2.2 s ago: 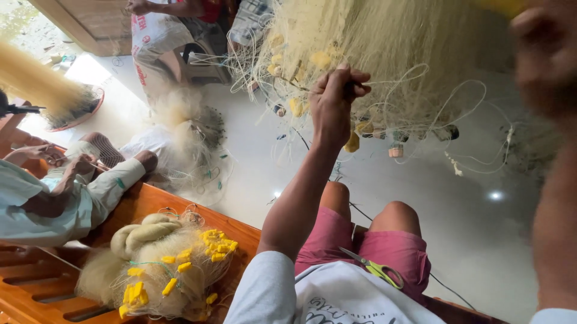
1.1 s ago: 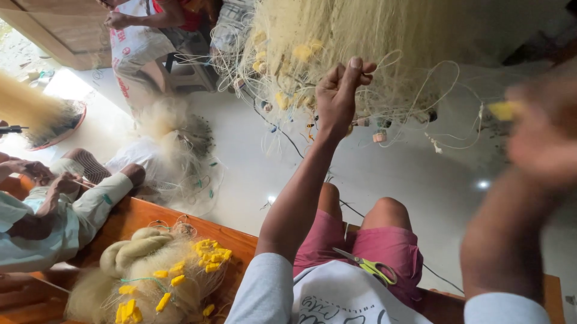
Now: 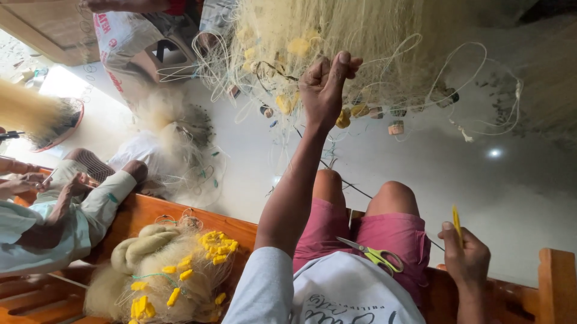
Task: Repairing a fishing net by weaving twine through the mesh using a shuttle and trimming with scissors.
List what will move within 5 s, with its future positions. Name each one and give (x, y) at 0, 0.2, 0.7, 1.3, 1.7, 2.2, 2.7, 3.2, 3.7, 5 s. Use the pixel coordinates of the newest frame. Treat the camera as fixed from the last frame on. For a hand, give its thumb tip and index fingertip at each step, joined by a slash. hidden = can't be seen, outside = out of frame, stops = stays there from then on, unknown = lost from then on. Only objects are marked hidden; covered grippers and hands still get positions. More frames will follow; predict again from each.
yellow netting shuttle: (457, 225) (418, 238) (454, 171) (544, 2) (386, 39) (367, 42) (562, 146) (457, 223) (446, 234) (374, 266)
pale fishing net with floats: (329, 50) (326, 51) (313, 45) (314, 41) (316, 40) (315, 47) (319, 48) (319, 47) (322, 47) (329, 38)
left hand: (345, 60)/(334, 86) (359, 61)/(337, 87) (359, 64)/(352, 56) (323, 42)/(344, 49) (317, 45)/(337, 54) (351, 54)/(368, 62) (350, 60)/(336, 74) (347, 57)/(329, 69) (350, 56)/(329, 68) (374, 65)/(372, 58)
right hand: (448, 224)/(440, 242) (409, 237)/(409, 227) (559, 212)/(554, 232) (524, 24)/(519, 25) (400, 31)/(409, 27) (360, 54)/(362, 35) (530, 164)/(540, 147) (441, 226)/(433, 224) (434, 234)/(423, 244) (383, 271)/(385, 258)

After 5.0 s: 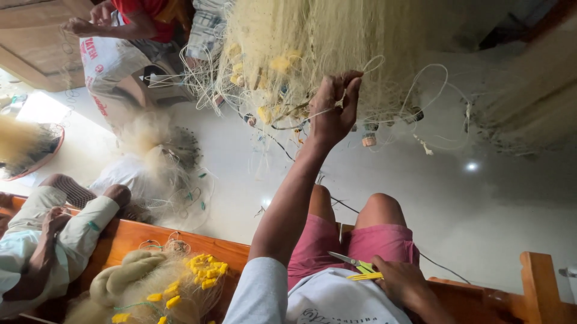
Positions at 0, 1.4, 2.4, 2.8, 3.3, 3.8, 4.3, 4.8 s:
yellow netting shuttle: (368, 276) (411, 113) (371, 262) (378, 276) (500, 131) (551, 154) (573, 170) (569, 178)
green-handled scissors: (362, 265) (398, 92) (367, 263) (379, 279) stops
pale fishing net with floats: (316, 59) (299, 53) (307, 49) (321, 49) (323, 50) (323, 48) (340, 50) (345, 53)
left hand: (359, 83)/(356, 76) (307, 126)/(307, 83) (341, 90)/(327, 89) (421, 100)/(411, 84) (434, 67)/(455, 64) (361, 86)/(367, 67) (303, 140)/(310, 131) (277, 143)/(282, 133)
right hand: (377, 281)/(378, 267) (421, 110)/(418, 76) (389, 278)/(380, 262) (391, 285)/(387, 285) (485, 136)/(449, 116) outside outside (563, 151)/(543, 150)

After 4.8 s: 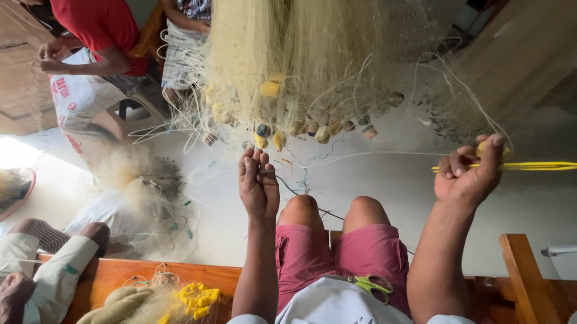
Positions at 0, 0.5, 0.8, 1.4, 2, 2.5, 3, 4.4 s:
yellow netting shuttle: (512, 167) (503, 167) (507, 164) (520, 162) (520, 161) (519, 165) (513, 162) (373, 254)
pale fishing net with floats: (298, 70) (289, 69) (294, 64) (301, 57) (305, 63) (309, 68) (301, 69) (282, 73)
left hand: (245, 161)/(249, 151) (270, 159)/(270, 147) (343, 180)/(353, 166) (316, 85)/(324, 69) (335, 89)/(347, 81) (316, 78)/(323, 77) (340, 69)/(358, 71) (332, 74)/(304, 80)
right hand: (503, 142)/(488, 143) (494, 144)/(481, 143) (492, 144)/(477, 139) (511, 139)/(491, 136) (528, 139)/(503, 136) (522, 143)/(497, 141) (514, 139)/(491, 140) (372, 263)/(373, 270)

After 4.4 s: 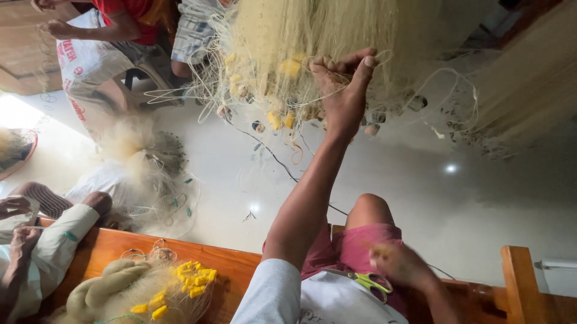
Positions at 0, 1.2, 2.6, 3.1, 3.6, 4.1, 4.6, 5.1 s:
yellow netting shuttle: (379, 252) (436, 100) (438, 96) (465, 104) (431, 187) (370, 279) (362, 278) (446, 133)
green-handled scissors: (364, 281) (424, 76) (426, 74) (443, 85) (419, 179) (370, 285) (368, 285) (373, 275)
pale fishing net with floats: (316, 59) (297, 59) (308, 61) (299, 62) (294, 54) (300, 56) (305, 58) (300, 55)
left hand: (368, 64)/(337, 68) (356, 66)/(334, 70) (368, 68)/(343, 74) (340, 60)/(326, 66) (346, 60)/(324, 62) (344, 56)/(329, 63) (348, 56)/(332, 63) (348, 57)/(327, 62)
right hand: (377, 261)/(377, 268) (451, 90)/(447, 57) (461, 90)/(448, 57) (452, 105)/(463, 65) (428, 194)/(428, 162) (381, 293)/(371, 272) (376, 292)/(366, 283) (445, 159)/(432, 164)

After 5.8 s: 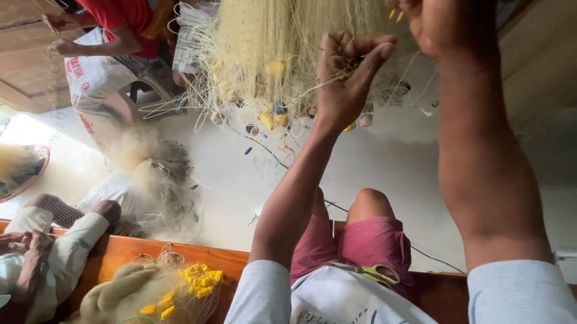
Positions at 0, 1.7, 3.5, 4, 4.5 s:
yellow netting shuttle: hidden hidden hidden (369, 34) (388, 18)
left hand: (382, 53)/(354, 52) (315, 60)/(294, 63) (331, 58)/(307, 60) (332, 65)/(310, 64) (300, 53)/(303, 59)

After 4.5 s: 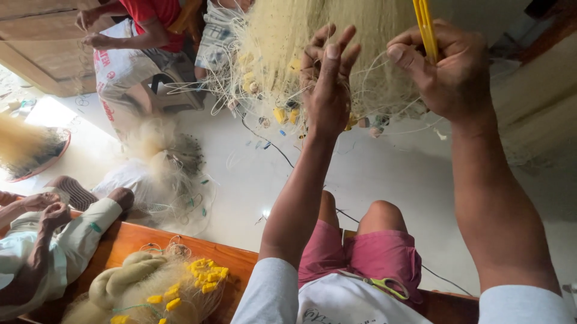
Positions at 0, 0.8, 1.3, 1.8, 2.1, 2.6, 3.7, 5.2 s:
yellow netting shuttle: (426, 29) (370, 26) (359, 30) (368, 28) (364, 27) (377, 20) (331, 33) (506, 88)
pale fishing net with floats: (329, 61) (313, 61) (311, 63) (311, 64) (309, 64) (307, 65) (307, 66) (314, 61)
left hand: (332, 56)/(334, 62) (340, 54)/(323, 61) (343, 57)/(321, 64) (340, 56)/(321, 63) (339, 51)/(319, 59) (331, 46)/(313, 55) (344, 49)/(334, 43) (346, 46)/(325, 54)
right hand: (391, 49)/(397, 50) (355, 38)/(359, 36) (356, 42)/(356, 36) (355, 41)/(360, 38) (353, 39)/(356, 37) (388, 2)/(404, 23) (348, 23)/(344, 20) (484, 92)/(508, 64)

